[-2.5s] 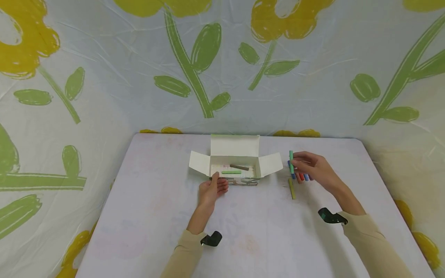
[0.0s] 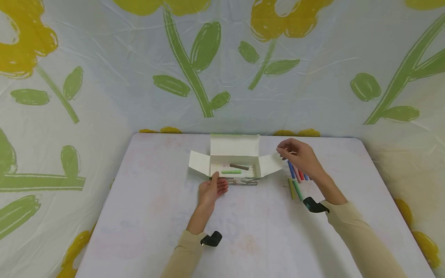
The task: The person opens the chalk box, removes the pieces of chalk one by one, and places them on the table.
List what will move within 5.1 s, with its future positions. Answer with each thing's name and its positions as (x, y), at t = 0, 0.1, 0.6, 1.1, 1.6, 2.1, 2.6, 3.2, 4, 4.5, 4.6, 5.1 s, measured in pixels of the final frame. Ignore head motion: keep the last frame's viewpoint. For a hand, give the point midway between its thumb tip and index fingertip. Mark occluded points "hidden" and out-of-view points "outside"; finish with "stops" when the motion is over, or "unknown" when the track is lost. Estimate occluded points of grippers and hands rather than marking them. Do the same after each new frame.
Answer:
lime green chalk: (232, 172) (232, 172) (232, 172) (232, 172) (232, 172) (228, 174) (230, 171) (245, 165) (274, 153) (292, 159) (294, 161) (301, 176)
right hand: (285, 150) (281, 149) (261, 154) (247, 164) (238, 171) (234, 174) (238, 172) (250, 162) (283, 151) (302, 157) (304, 158) (310, 173)

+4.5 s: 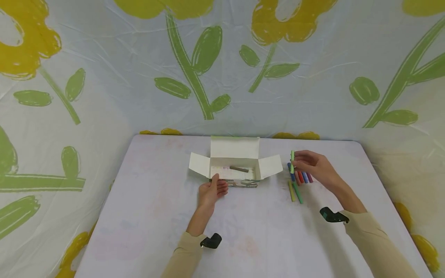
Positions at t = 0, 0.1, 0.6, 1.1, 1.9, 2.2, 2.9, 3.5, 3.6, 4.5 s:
lime green chalk: (292, 161) (294, 164) (301, 178) (306, 192) stops
right hand: (301, 159) (303, 160) (310, 175) (313, 189) (311, 177) (308, 166) (283, 152) (259, 160) (256, 162) (240, 178)

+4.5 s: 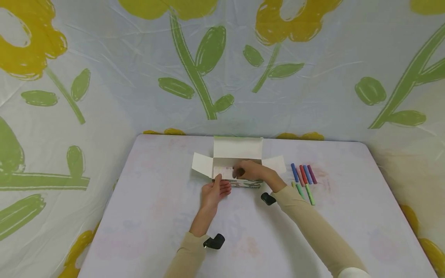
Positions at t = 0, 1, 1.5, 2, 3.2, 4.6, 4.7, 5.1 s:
blue chalk: hidden hidden hidden (229, 177) (263, 158) (314, 180) (317, 186) (317, 195)
right hand: (243, 178) (242, 182) (241, 182) (240, 178) (272, 160) (322, 181) (324, 185) (326, 196)

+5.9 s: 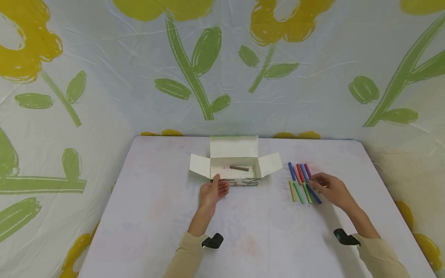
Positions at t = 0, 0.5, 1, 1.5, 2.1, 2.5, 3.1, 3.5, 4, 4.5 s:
right hand: (317, 181) (307, 169) (295, 155) (270, 152) (251, 160) (245, 166) (248, 170) (246, 169) (248, 170) (253, 165)

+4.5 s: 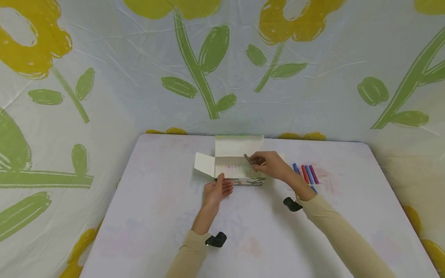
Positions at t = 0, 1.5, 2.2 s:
gray-brown chalk: (250, 162) (306, 164) (322, 184)
right hand: (258, 165) (315, 167) (330, 186)

